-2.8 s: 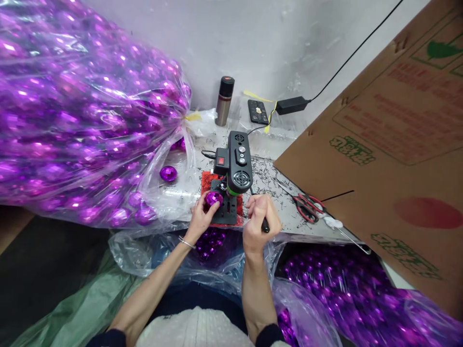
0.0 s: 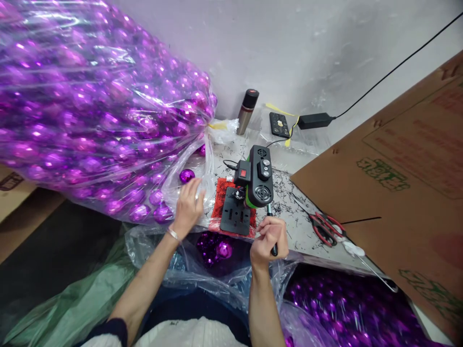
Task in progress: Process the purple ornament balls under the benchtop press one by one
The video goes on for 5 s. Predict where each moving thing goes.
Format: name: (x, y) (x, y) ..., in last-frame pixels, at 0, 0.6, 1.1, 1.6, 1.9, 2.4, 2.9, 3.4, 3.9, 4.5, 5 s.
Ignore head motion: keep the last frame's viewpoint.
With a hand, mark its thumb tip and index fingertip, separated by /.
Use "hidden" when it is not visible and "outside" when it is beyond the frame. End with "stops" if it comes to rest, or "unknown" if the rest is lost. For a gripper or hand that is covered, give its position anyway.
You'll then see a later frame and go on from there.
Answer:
black press lever handle: (273, 240) (280, 239) (286, 237) (283, 238) (280, 240) (267, 241) (265, 241) (267, 241) (275, 240) stops
purple ornament ball: (187, 176) (208, 185) (236, 211) (236, 211) (239, 211) (240, 211) (241, 211) (240, 211) hidden hidden hidden
left hand: (201, 194)/(202, 181) (210, 183)/(206, 177) (238, 218)/(230, 204) (240, 220)/(234, 205) (243, 218)/(237, 203) (243, 220)/(236, 204) (243, 219)/(236, 203) (244, 218)/(237, 202) (189, 190)/(193, 184) (176, 172)/(183, 163) (178, 160)/(180, 151)
right hand: (272, 228)/(258, 237) (279, 222)/(262, 235) (284, 216)/(268, 229) (281, 219)/(265, 232) (278, 222)/(263, 234) (269, 235)/(253, 237) (267, 235)/(253, 237) (271, 232)/(255, 239) (274, 225)/(259, 236) stops

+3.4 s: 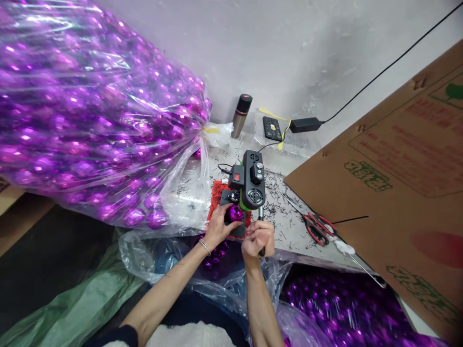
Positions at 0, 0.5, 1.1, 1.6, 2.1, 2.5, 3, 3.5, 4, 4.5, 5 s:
black press lever handle: (261, 242) (269, 241) (266, 240) (266, 240) (276, 237) (279, 235) (274, 239) (262, 242) (259, 242) (278, 236) (266, 240)
purple ornament ball: hidden hidden hidden hidden (213, 200) (229, 211) (234, 214) (235, 214) (235, 213) (232, 216) hidden
left hand: (239, 220)/(233, 205) (185, 193)/(189, 188) (171, 176)/(179, 166) (174, 164)/(176, 154) (211, 198)/(212, 195) (233, 219)/(225, 204) (238, 222)/(231, 206) (237, 223)/(230, 207) (237, 222)/(231, 207) (234, 228)/(231, 212) (197, 158)/(197, 154)
right hand: (265, 233)/(250, 241) (268, 226)/(254, 238) (267, 228)/(252, 238) (265, 228)/(252, 237) (274, 219)/(260, 233) (277, 215)/(262, 230) (272, 222)/(258, 234) (262, 234)/(247, 238) (259, 235)/(247, 238) (273, 220)/(258, 231) (266, 227)/(252, 238)

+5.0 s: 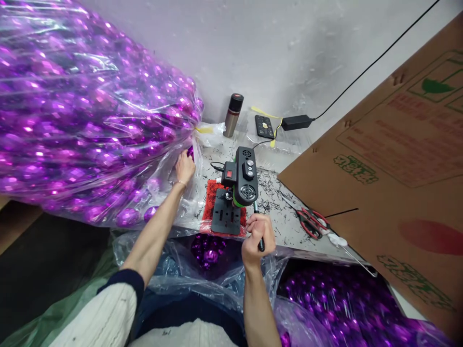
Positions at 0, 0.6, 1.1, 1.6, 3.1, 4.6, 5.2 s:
purple ornament ball: (190, 151) (194, 150) (190, 158) (207, 199) (230, 212) (229, 218) hidden
left hand: (190, 158)/(191, 154) (199, 158)/(191, 149) (190, 154)/(194, 158) (205, 194)/(206, 191) (235, 219)/(229, 203) (232, 228)/(229, 209) (166, 191)/(172, 186)

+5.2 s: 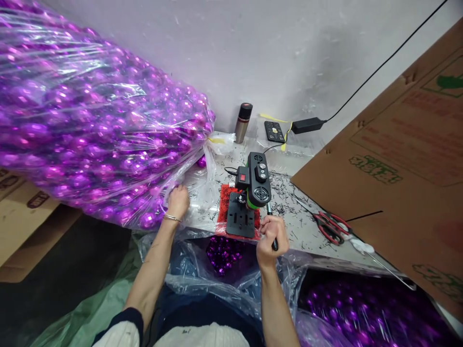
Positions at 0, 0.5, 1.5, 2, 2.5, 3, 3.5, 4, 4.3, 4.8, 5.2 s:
purple ornament ball: hidden hidden (225, 208) (232, 210) (239, 213) (243, 214) (244, 215) (244, 215) (244, 215) (244, 213) (242, 243)
left hand: (182, 195)/(188, 191) (179, 189)/(177, 179) (228, 205)/(225, 198) (237, 212)/(229, 202) (244, 221)/(238, 205) (247, 223)/(243, 205) (247, 224)/(242, 207) (246, 224)/(242, 207) (246, 223)/(242, 207) (247, 222)/(242, 205) (231, 230)/(228, 209)
right hand: (272, 223)/(260, 234) (271, 225)/(259, 235) (271, 224)/(260, 233) (272, 223)/(261, 233) (271, 224)/(261, 232) (272, 223)/(262, 233) (270, 230)/(258, 236) (269, 232)/(257, 237) (269, 232)/(257, 237) (270, 230)/(258, 237) (276, 221)/(264, 233)

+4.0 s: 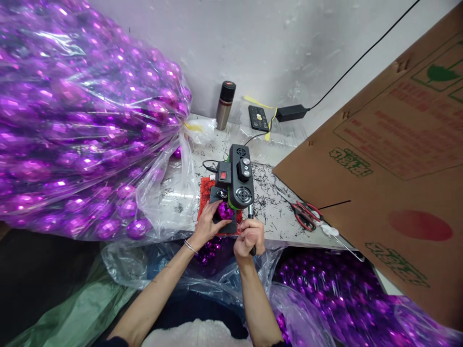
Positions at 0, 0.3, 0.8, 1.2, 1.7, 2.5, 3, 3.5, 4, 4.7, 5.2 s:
black press lever handle: (252, 240) (252, 240) (250, 239) (259, 239) (257, 240) (258, 239) (265, 236) (264, 237) (252, 241) stops
purple ornament ball: (226, 210) (226, 210) (226, 208) (224, 241) hidden hidden hidden hidden hidden hidden hidden
purple ornament ball: hidden hidden hidden hidden hidden (195, 204) (210, 208) (222, 209) (225, 211) stops
left hand: (228, 218)/(224, 201) (228, 218)/(224, 201) (228, 217)/(224, 200) (212, 229)/(208, 206) (159, 181)/(156, 166) (190, 192)/(196, 196) (215, 207)/(208, 197) (226, 216)/(219, 200) (228, 218)/(222, 201) stops
right hand: (250, 233)/(238, 237) (251, 233)/(239, 237) (252, 231)/(239, 237) (259, 224)/(245, 236) (254, 227)/(242, 237) (256, 225)/(244, 236) (262, 219)/(248, 233) (260, 221)/(247, 234) (253, 230)/(239, 237) stops

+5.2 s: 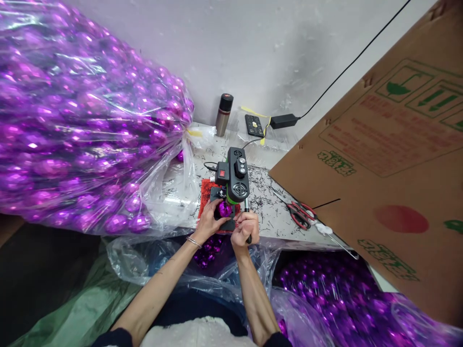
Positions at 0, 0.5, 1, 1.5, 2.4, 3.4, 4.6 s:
black press lever handle: (248, 231) (257, 226) (255, 229) (254, 230) (253, 229) (253, 231) (249, 231)
purple ornament ball: (226, 208) (226, 207) (201, 264) hidden hidden hidden hidden
purple ornament ball: hidden hidden hidden hidden (178, 192) (220, 210) (225, 210)
left hand: (228, 216)/(223, 201) (228, 215)/(224, 200) (177, 237)/(162, 220) (121, 188)/(97, 190) (181, 199)/(178, 184) (223, 217)/(218, 201) (229, 218)/(223, 202)
right hand: (248, 224)/(237, 230) (255, 214)/(243, 223) (253, 215)/(242, 225) (254, 215)/(242, 226) (252, 218)/(240, 227) (249, 219)/(239, 227) (250, 227)/(238, 230)

